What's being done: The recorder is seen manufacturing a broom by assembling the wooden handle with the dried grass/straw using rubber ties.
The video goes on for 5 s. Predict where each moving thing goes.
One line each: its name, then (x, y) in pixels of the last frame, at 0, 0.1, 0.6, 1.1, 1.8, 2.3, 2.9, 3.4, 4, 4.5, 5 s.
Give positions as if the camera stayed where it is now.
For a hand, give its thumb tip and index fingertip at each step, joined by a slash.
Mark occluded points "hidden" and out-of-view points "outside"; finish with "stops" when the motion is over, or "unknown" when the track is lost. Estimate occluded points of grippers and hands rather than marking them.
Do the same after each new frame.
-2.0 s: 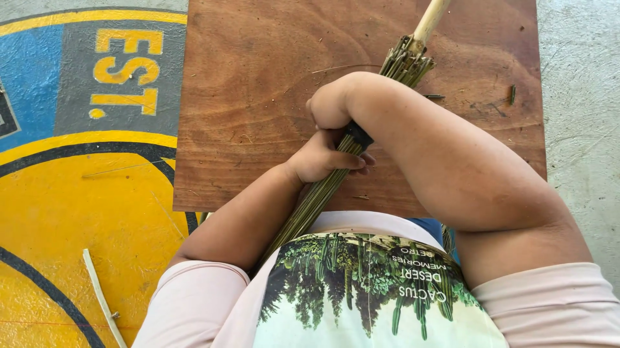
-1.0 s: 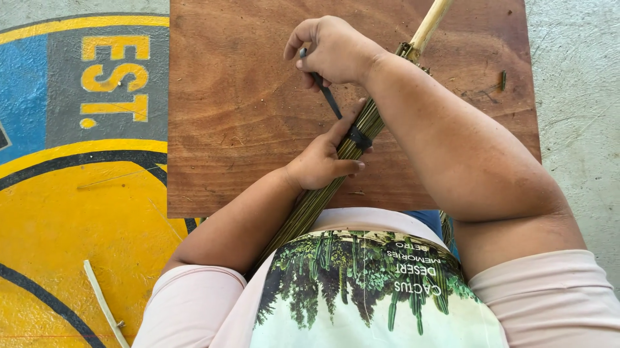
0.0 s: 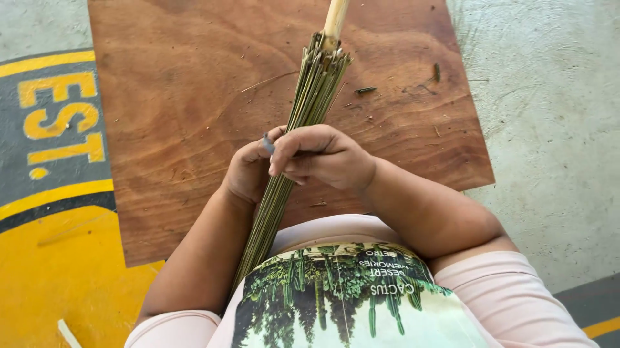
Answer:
straw broom with wooden handle: (300, 124) (302, 128) (288, 136) (275, 133) (338, 146) (312, 140) (322, 140) (324, 141) (330, 157) (344, 165) (336, 155)
black rubber strip: (268, 145) (271, 148) (285, 163) (337, 160) (328, 164) (306, 159) (317, 160) (316, 156) (321, 166) (331, 176) (297, 139)
left hand: (269, 144)/(295, 132) (271, 142)/(294, 133) (285, 145)/(282, 127) (269, 134)/(276, 116) (325, 155)/(351, 139) (302, 146)/(317, 128) (319, 155)/(324, 139) (324, 162)/(319, 136) (331, 173)/(328, 160) (340, 186)/(339, 174) (338, 176)/(329, 148)
right hand: (285, 169)/(277, 175) (288, 172)/(279, 178) (316, 190)/(305, 198) (441, 172)/(430, 175) (314, 87)/(310, 83) (320, 84)/(307, 86) (325, 117)/(344, 80) (314, 118)/(326, 100) (266, 135)/(294, 135) (275, 166)/(291, 164) (280, 119)/(263, 85)

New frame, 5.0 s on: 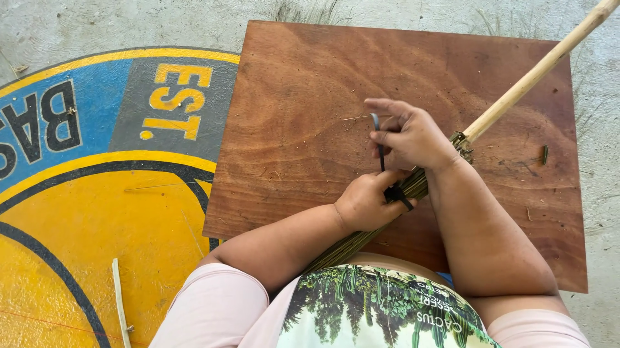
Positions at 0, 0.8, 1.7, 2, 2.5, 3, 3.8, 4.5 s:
straw broom with wooden handle: (415, 183) (410, 176) (416, 178) (419, 179) (418, 179) (417, 179) (399, 185) (409, 168)
black rubber strip: (382, 159) (393, 154) (407, 159) (405, 159) (405, 156) (405, 155) (395, 178) (390, 182)
left hand: (412, 203)/(409, 175) (401, 180)/(393, 165) (406, 181)/(403, 166) (411, 188)/(409, 151) (411, 200)/(414, 148) (408, 195)/(413, 155) (403, 179)/(405, 162) (397, 195)/(400, 162)
right hand: (372, 138)/(365, 106) (395, 107)/(403, 77) (417, 95)/(415, 88) (413, 100)/(413, 86) (412, 98)/(411, 85) (413, 94)/(412, 87) (388, 136)/(384, 129) (413, 206)/(403, 205)

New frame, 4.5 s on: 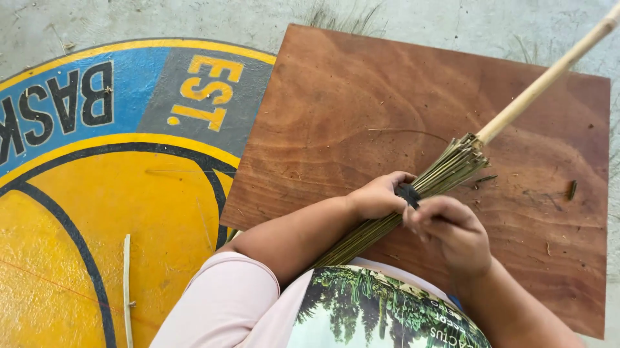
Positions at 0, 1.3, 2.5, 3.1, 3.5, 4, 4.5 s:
straw broom with wooden handle: (427, 185) (419, 176) (392, 195) (417, 178) (418, 176) (425, 177) (436, 187)
left hand: (412, 209)/(418, 178) (404, 166)/(427, 183) (410, 173)/(420, 177) (419, 192)/(422, 184) (421, 194)/(416, 181) (425, 196)/(414, 190) (432, 200)/(421, 174)
right hand: (431, 220)/(423, 218) (437, 145)/(423, 153) (378, 174)/(387, 158) (381, 153)/(375, 149) (383, 164)/(382, 154) (388, 159)/(381, 142) (402, 149)/(411, 128)

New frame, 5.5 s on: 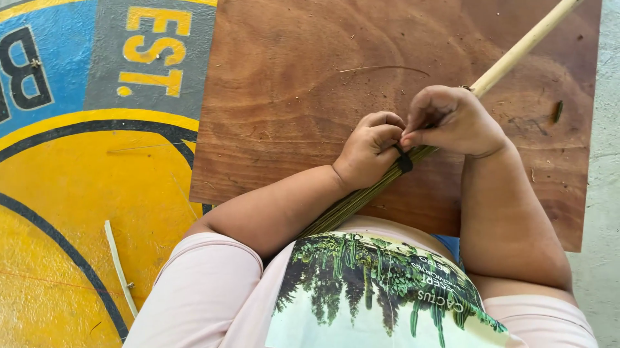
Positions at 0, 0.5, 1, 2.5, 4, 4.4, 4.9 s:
straw broom with wooden handle: (417, 155) (414, 145) (417, 137) (407, 122) (413, 135) (412, 134) (407, 132)
black rubber strip: (403, 159) (400, 144) (400, 146) (395, 132) (403, 144) (404, 144) (396, 145)
left hand: (399, 148)/(404, 140) (396, 139)/(400, 133) (398, 132)/(399, 126) (393, 121)/(393, 118) (401, 127)/(403, 121) (403, 126)/(403, 121) (396, 129)/(400, 121)
right hand: (408, 140)/(414, 121) (388, 160)/(401, 145) (395, 151)/(400, 131) (385, 145)/(402, 126) (399, 122)/(408, 116) (402, 116)/(412, 114) (391, 128)/(393, 109)

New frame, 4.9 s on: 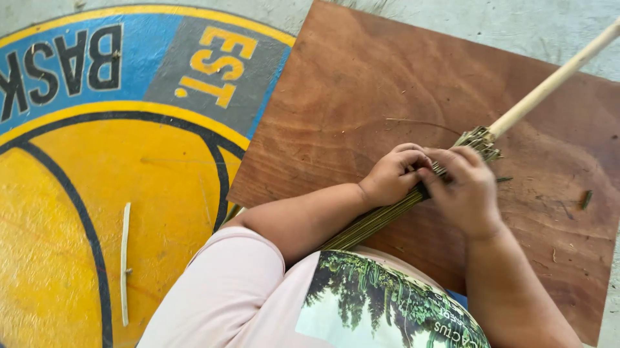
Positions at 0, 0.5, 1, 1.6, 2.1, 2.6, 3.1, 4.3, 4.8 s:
straw broom with wooden handle: (434, 176) (431, 172) (427, 171) (422, 163) (426, 168) stops
black rubber strip: (422, 186) (418, 181) (414, 179) (408, 170) (407, 180) stops
left hand: (423, 172)/(428, 166) (417, 166)/(421, 163) (413, 166)/(416, 163) (409, 162)/(412, 159) (405, 165)/(409, 163) stops
right hand: (422, 169)/(428, 152) (546, 173)/(543, 170) (495, 165)/(498, 154) (415, 179)/(418, 170) (449, 181)/(433, 170) (467, 183)/(438, 169) (434, 183)/(430, 170) (440, 182)/(432, 168) (440, 182)/(432, 169)

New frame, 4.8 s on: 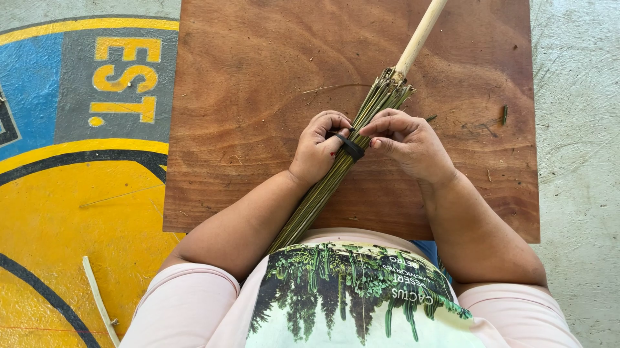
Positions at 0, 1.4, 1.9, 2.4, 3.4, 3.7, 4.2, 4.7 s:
black rubber strip: (351, 147) (353, 147) (347, 145) (345, 142) (339, 139) (342, 140) (349, 140) (350, 143)
right hand: (373, 145)/(365, 133) (373, 142)/(363, 139) (340, 178)/(333, 163) (342, 153)/(345, 137) (342, 148)/(343, 140) (344, 147)/(349, 146) (340, 145)/(352, 150) (344, 153)/(362, 155)

